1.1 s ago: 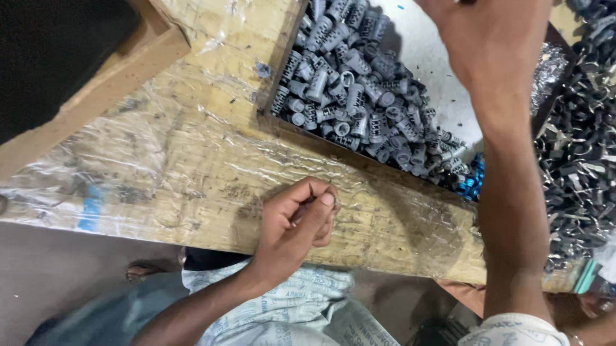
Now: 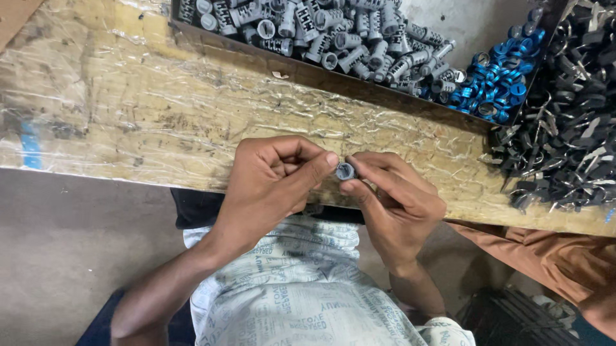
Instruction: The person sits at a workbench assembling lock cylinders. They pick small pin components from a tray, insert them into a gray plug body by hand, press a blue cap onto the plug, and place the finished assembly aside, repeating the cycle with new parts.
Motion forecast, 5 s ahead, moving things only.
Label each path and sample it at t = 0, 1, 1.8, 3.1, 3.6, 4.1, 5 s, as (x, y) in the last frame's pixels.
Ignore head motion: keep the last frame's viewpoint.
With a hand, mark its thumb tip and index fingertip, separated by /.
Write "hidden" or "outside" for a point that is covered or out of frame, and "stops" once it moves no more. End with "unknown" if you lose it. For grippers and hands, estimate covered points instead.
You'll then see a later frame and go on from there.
gray plug body: (345, 172) (347, 177) (350, 199) (304, 155) (303, 152) (306, 160) hidden
left hand: (327, 160)/(331, 172) (335, 171)/(334, 174) (338, 193)/(332, 197) (302, 146)/(301, 144) (299, 146)/(298, 142) (308, 148)/(308, 144) (355, 197)/(360, 192)
right hand: (345, 180)/(356, 160) (350, 182)/(364, 171) (349, 196)/(363, 189) (546, 65)/(545, 60) (514, 28)/(517, 30) (459, 107)/(454, 116) (340, 211)/(361, 192)

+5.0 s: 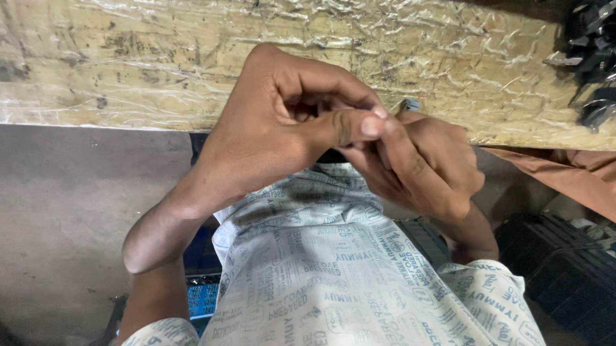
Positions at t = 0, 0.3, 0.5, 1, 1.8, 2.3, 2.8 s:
blue cap: hidden (363, 71) (220, 11) (250, 40) (240, 50) (274, 54) (287, 37)
left hand: (371, 122)/(377, 114) (355, 75)/(370, 60) (218, 35)/(248, 24) (239, 52)/(266, 46) (233, 52)/(252, 45) (278, 53)/(289, 52) (294, 43)/(297, 29)
right hand: (354, 141)/(378, 113) (374, 121)/(392, 112) (319, 183)/(314, 187) (294, 152)/(287, 128) (307, 192)/(302, 172) (383, 110)/(384, 84) (486, 41)/(479, 23)

